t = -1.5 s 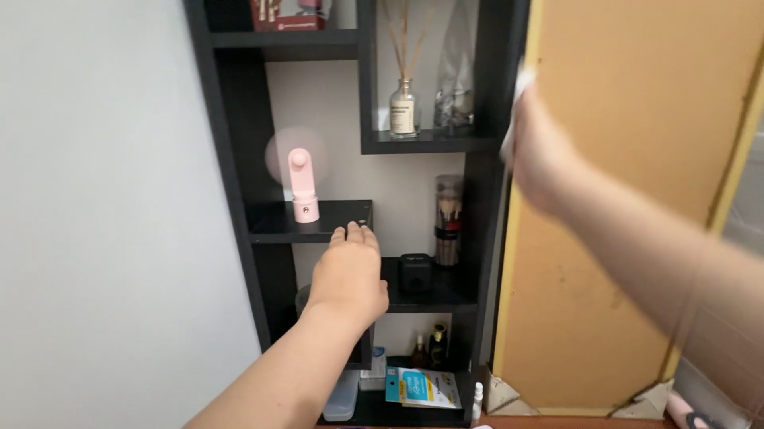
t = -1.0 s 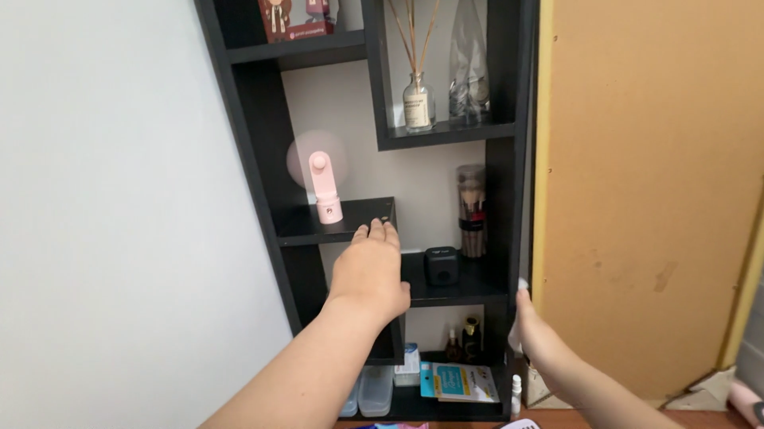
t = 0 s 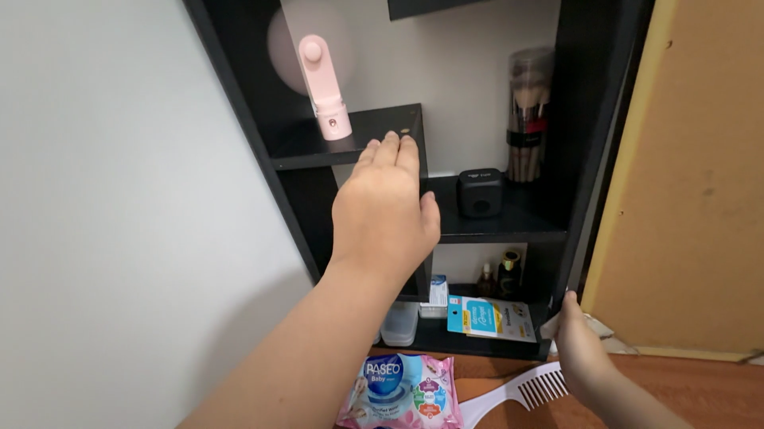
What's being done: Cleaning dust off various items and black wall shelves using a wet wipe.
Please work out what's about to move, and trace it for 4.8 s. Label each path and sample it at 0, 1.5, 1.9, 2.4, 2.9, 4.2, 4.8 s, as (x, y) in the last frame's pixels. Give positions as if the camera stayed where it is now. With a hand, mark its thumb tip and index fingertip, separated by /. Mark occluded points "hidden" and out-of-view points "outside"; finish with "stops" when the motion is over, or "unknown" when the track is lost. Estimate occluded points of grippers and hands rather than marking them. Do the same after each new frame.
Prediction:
white wet wipe: (552, 325) (590, 391) (614, 420) (614, 425) (463, 333) (583, 331) hidden
small white bottle: hidden (592, 385) (633, 396) (622, 397) (429, 346) (408, 318) (408, 318)
left hand: (422, 200)/(404, 141) (410, 199)/(396, 141) (408, 200)/(394, 140) (404, 201)/(392, 141) (403, 223)/(392, 145) (409, 211)/(394, 135) (423, 223)/(400, 138)
right hand: (570, 311)/(549, 333) (568, 380)/(600, 381) (599, 419)/(632, 399) (601, 425)/(610, 390) (450, 343)/(447, 330) (615, 303)/(604, 304) (574, 286)/(544, 280)

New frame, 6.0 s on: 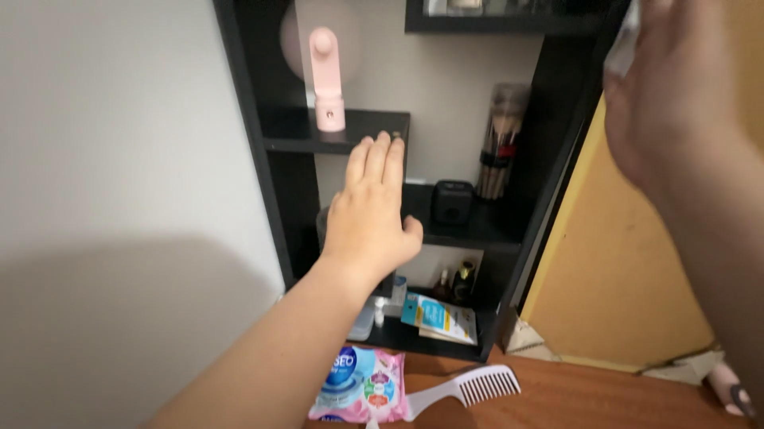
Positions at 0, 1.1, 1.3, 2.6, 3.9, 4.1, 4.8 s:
white wet wipe: (623, 45) hidden hidden hidden (599, 37) (537, 194) (536, 206)
right hand: (710, 1)/outside (513, 286)/(486, 291) (531, 263)/(503, 257) (498, 299)/(476, 306) (556, 111)/(592, 44) (515, 239)/(537, 186) unknown

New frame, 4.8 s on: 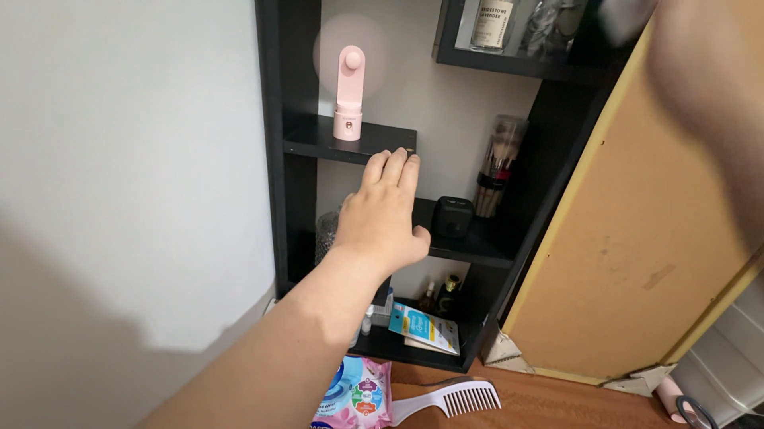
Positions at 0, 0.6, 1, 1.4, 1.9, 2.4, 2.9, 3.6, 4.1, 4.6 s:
white wet wipe: (542, 228) (540, 237) (595, 156) (579, 177) (531, 253) (537, 249) (542, 244) (425, 246) (425, 165) (423, 164)
left hand: (412, 232)/(410, 158) (415, 232)/(412, 156) (414, 235)/(412, 155) (415, 234)/(411, 153) (415, 232)/(408, 152) (412, 234)/(409, 159) (403, 225)/(407, 157) (401, 218)/(409, 156) (403, 216)/(407, 142) (390, 219)/(408, 158)

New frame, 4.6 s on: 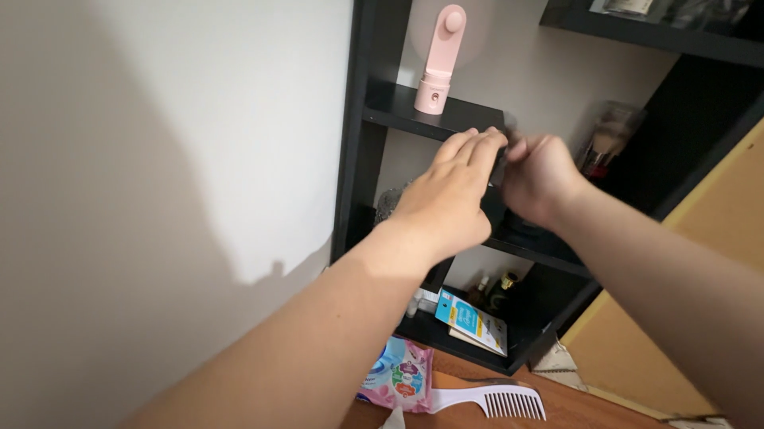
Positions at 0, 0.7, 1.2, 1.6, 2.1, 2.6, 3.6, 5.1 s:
white wet wipe: (506, 149) (443, 124) (416, 124) (491, 211) (499, 253) (519, 260) (600, 252) outside
left hand: (465, 207)/(498, 139) (403, 271)/(398, 189) (377, 295)/(355, 215) (434, 274)/(431, 192) (462, 250)/(471, 179) (458, 282)/(475, 216) (479, 248)/(503, 163) (490, 199)/(513, 132)
right hand: (510, 155)/(486, 131) (430, 211)/(432, 136) (415, 211)/(410, 141) (478, 282)/(480, 221) (454, 323)/(455, 275) (465, 314)/(476, 258) (605, 269)/(603, 243) outside

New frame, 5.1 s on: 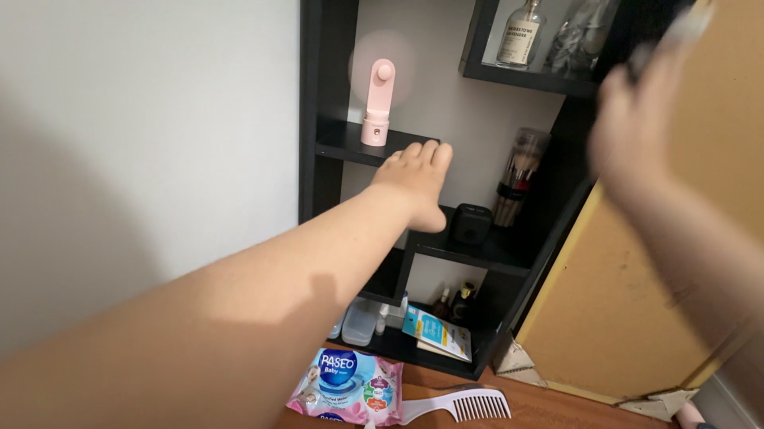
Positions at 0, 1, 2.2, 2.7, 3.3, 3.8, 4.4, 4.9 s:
white wet wipe: (685, 30) (588, 202) (469, 84) (465, 49) (604, 89) (592, 63) (601, 112) (590, 75)
left hand: (426, 213)/(440, 157) (411, 224)/(447, 165) (411, 228)/(420, 154) stops
right hand: (615, 86)/(681, 39) (539, 211)/(582, 184) (472, 54)/(476, 42) (502, 113)/(472, 54) (612, 154)/(612, 87) (609, 60)/(597, 51) (579, 89)/(586, 68) (579, 110)/(609, 67)

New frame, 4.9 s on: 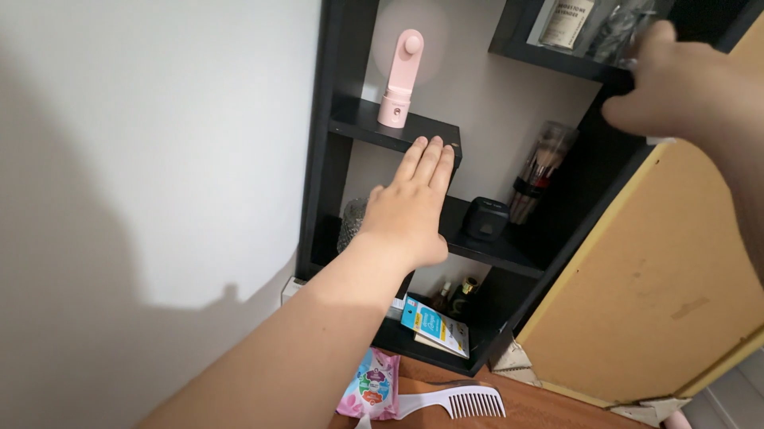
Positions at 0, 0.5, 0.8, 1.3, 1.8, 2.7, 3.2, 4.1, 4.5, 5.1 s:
white wet wipe: (639, 69) (659, 101) (666, 119) (492, 247) (517, 254) (529, 269) (509, 267) (499, 262) (509, 268) (508, 272)
left hand: (425, 238)/(447, 148) (430, 238)/(451, 152) (426, 238)/(451, 153) (426, 236)/(446, 149) (421, 241)/(444, 151) (422, 239)/(445, 149) (422, 240)/(443, 150) (423, 239)/(444, 149) (429, 242)/(445, 149) (447, 249)/(445, 149)
right hand: (622, 109)/(661, 61) (660, 107)/(667, 61) (666, 144)/(643, 117) (486, 285)/(496, 236) (507, 295)/(519, 247) (546, 288)/(523, 263) (516, 289)/(499, 255) (489, 289)/(513, 261) (493, 304)/(519, 259) (493, 312)/(517, 253)

